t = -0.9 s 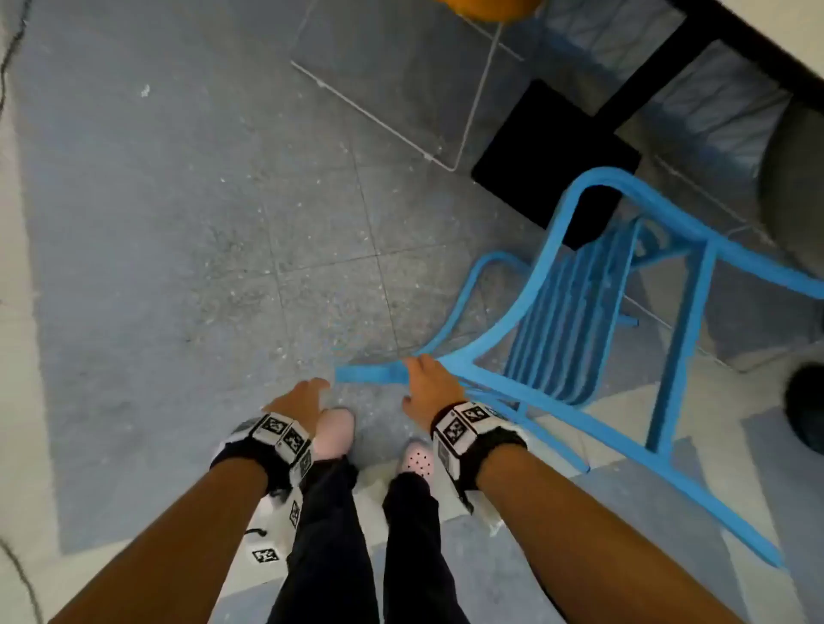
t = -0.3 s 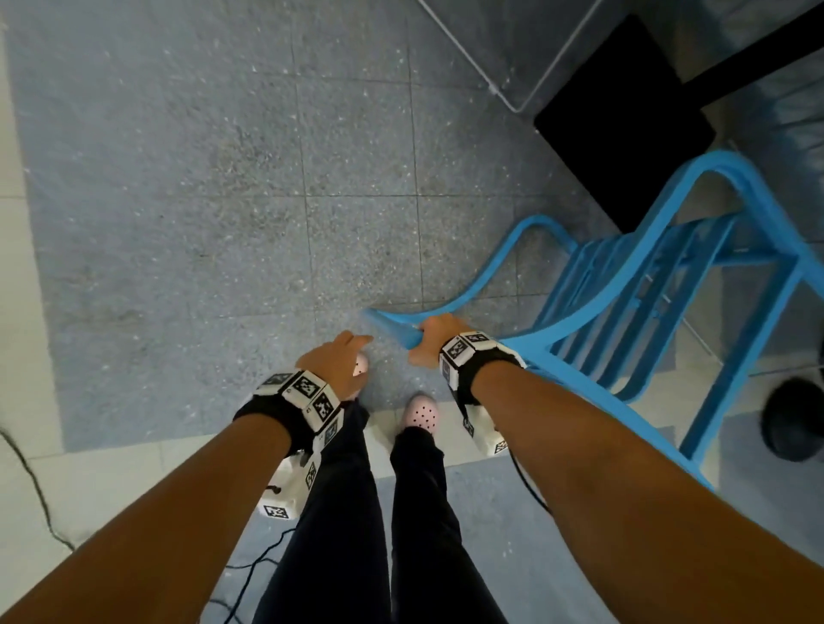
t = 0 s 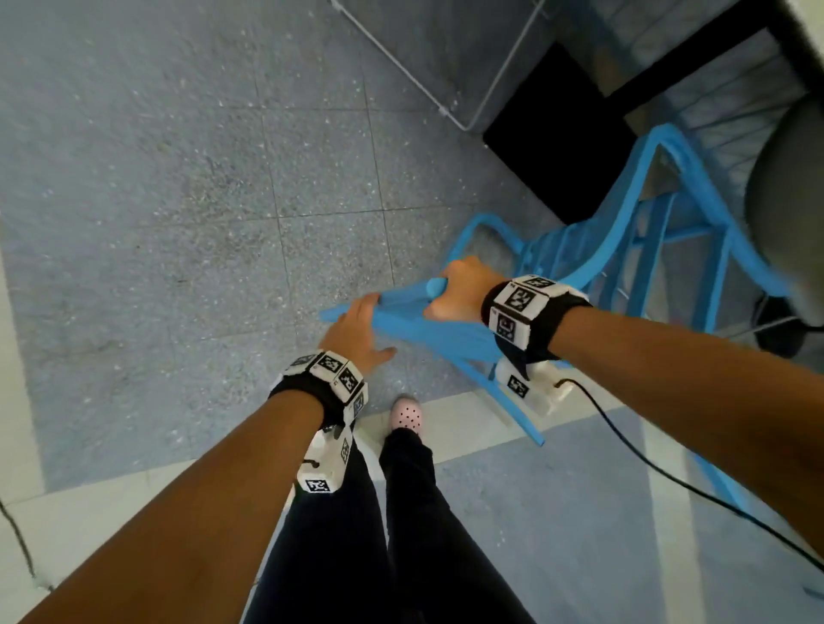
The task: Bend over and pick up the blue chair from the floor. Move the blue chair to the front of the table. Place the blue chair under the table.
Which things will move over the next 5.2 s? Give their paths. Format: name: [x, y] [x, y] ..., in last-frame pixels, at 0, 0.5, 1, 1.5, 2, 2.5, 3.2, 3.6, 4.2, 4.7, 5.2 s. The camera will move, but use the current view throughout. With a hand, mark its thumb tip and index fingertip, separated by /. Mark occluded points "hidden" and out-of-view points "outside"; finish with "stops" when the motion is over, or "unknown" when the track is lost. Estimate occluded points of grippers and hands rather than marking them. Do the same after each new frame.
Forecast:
blue slatted armchair: [586, 286] [725, 439] outside outside outside outside outside [686, 537] [736, 353] [722, 315] [719, 315]
left hand: [395, 349]/[376, 296] [576, 355]/[550, 339] outside outside outside outside outside [576, 577]/[549, 532] [629, 366]/[617, 330] [565, 347]/[573, 317] [605, 309]/[578, 277]
right hand: [427, 311]/[438, 309] outside outside outside outside outside outside outside [737, 473]/[723, 457] [729, 446]/[725, 445] [732, 435]/[750, 453]

